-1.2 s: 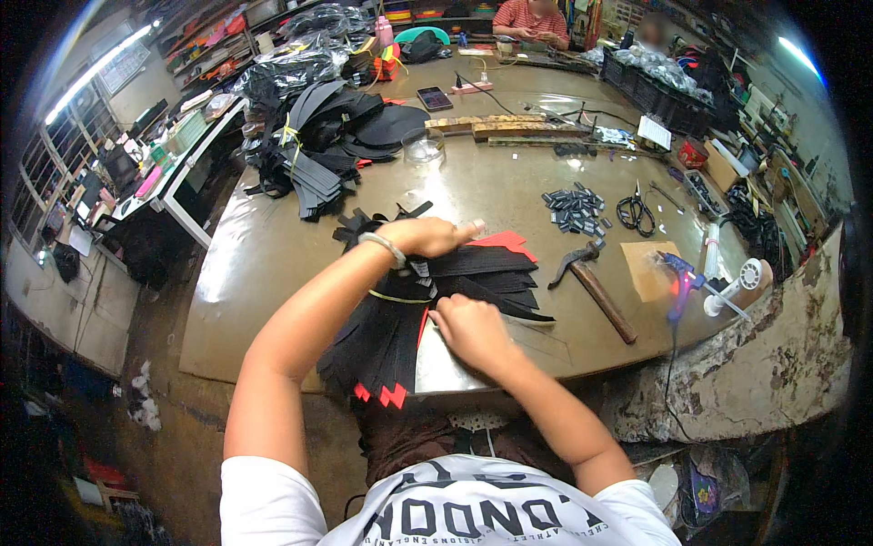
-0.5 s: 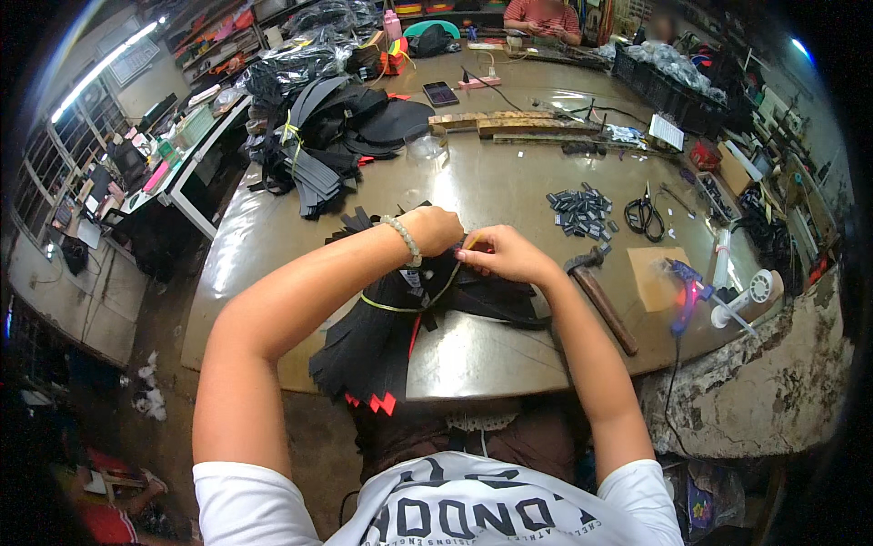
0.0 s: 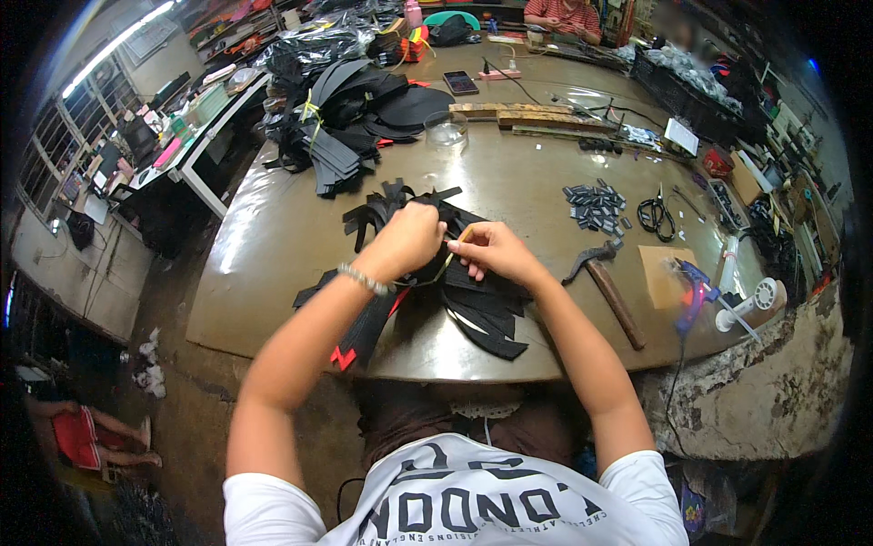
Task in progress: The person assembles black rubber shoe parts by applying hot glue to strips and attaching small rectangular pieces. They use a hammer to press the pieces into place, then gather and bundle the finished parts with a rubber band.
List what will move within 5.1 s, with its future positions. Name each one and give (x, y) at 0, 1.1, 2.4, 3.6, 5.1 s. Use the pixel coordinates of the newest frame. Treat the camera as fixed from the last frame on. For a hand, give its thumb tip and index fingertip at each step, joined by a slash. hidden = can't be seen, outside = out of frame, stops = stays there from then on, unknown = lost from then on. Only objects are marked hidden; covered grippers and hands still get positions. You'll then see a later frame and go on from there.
tied bundle of black and red strips: (420, 273) (399, 278) (412, 279) (424, 270) (404, 275)
left hand: (440, 231)/(426, 233) (431, 289)/(429, 279) (424, 286)/(419, 293) (411, 285)/(409, 286) (389, 295)/(394, 298)
right hand: (449, 245)/(455, 254) (434, 250)/(435, 258) (437, 294)/(441, 286) (420, 281)/(416, 285) (415, 307)/(417, 298)

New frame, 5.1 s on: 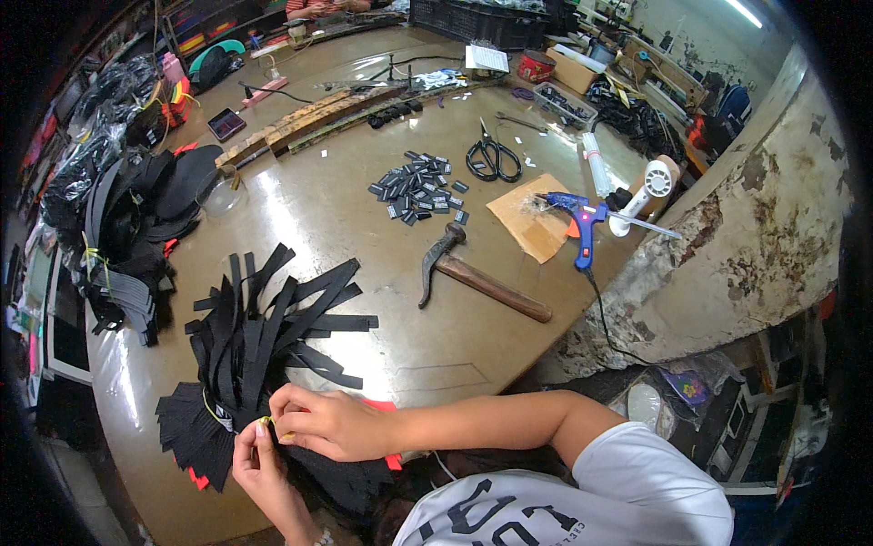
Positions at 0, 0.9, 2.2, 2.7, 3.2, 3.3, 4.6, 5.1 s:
tied bundle of black and red strips: (255, 403) (254, 404) (262, 409) (258, 409) (259, 410) (259, 410) (257, 401) (187, 466)
left hand: (259, 429)/(266, 424) (281, 425)/(276, 430) (289, 428)/(284, 424) (293, 432)/(292, 426) (294, 441)/(289, 441) (292, 442)/(287, 443) (280, 450)/(268, 430) (193, 481)/(196, 456)
right hand: (287, 436)/(282, 425) (272, 412)/(272, 410) (301, 424)/(291, 417) (308, 431)/(295, 422) (306, 425)/(303, 416) (307, 423)/(305, 415) (292, 438)/(296, 392) (124, 325)/(135, 291)

